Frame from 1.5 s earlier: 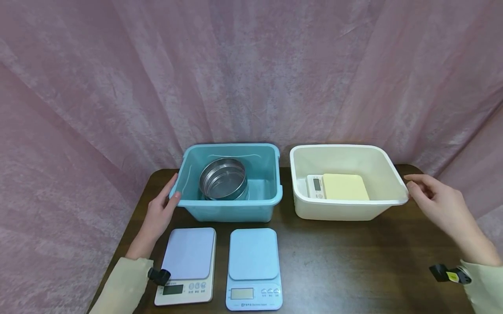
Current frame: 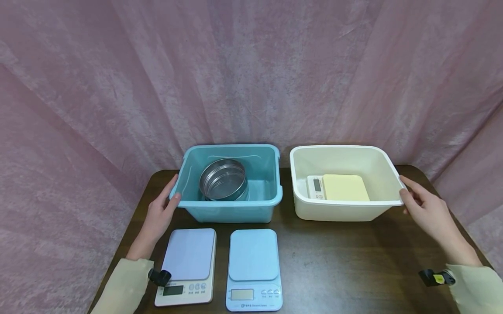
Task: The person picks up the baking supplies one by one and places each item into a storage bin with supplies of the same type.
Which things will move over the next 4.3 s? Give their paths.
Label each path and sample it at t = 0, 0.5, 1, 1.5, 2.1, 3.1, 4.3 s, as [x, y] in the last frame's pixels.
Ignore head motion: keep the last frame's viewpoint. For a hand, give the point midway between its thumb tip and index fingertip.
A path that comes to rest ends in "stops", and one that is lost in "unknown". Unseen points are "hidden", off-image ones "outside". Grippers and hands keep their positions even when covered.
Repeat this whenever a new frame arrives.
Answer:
left hand: [178, 184] [166, 190] [160, 207] [169, 226] [171, 241] [171, 252] [168, 247]

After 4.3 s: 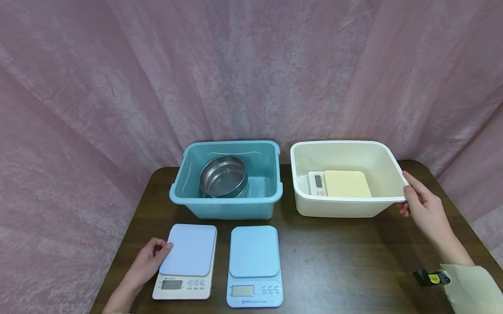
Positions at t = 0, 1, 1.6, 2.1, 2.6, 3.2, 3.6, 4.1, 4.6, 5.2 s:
white kitchen scale with lavender platform: [187, 261] [186, 260] [187, 259] [189, 257] [186, 258] [186, 262] [193, 262] [211, 264] [230, 264] [245, 260]
left hand: [169, 244] [166, 245] [164, 250] [166, 259] [163, 252] [161, 254] [167, 253] [184, 253] [201, 251] [215, 243]

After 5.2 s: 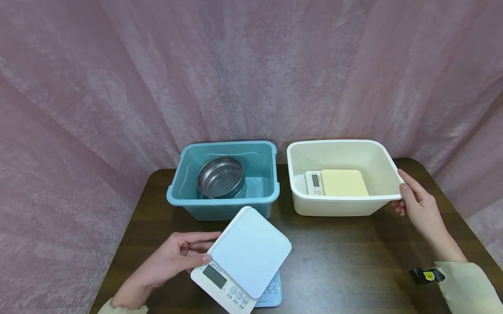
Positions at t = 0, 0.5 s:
white kitchen scale with lavender platform: [243, 260] [254, 251]
left hand: [213, 244] [224, 233]

